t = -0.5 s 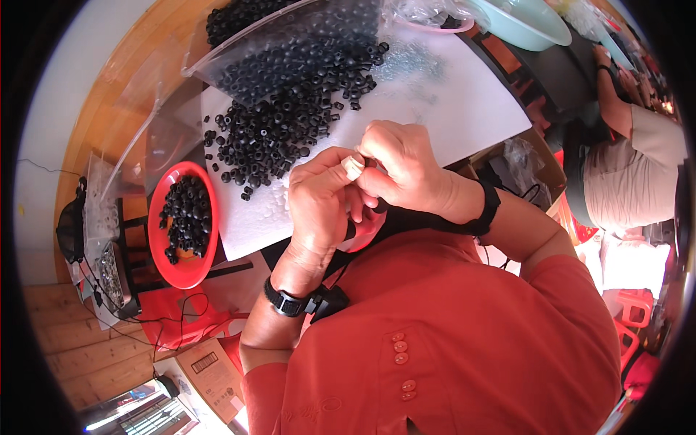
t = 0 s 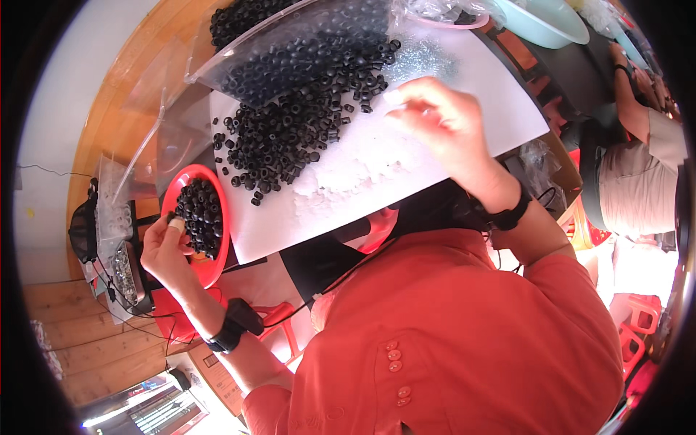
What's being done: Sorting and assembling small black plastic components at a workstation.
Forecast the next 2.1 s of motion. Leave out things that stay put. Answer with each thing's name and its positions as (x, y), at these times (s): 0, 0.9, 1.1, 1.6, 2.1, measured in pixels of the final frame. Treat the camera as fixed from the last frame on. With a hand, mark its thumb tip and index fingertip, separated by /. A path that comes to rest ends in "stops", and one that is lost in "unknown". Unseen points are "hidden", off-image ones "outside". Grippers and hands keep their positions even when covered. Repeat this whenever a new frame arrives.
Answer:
handful of black plastic caps: (373, 67) hidden hidden (375, 93) (378, 102)
left hand: (171, 219)/(169, 216) (381, 70)/(406, 47) (384, 70)/(409, 47) (364, 78)/(375, 58) (371, 69)/(383, 59)
right hand: (393, 116)/(394, 100) (421, 128)/(425, 121) stops

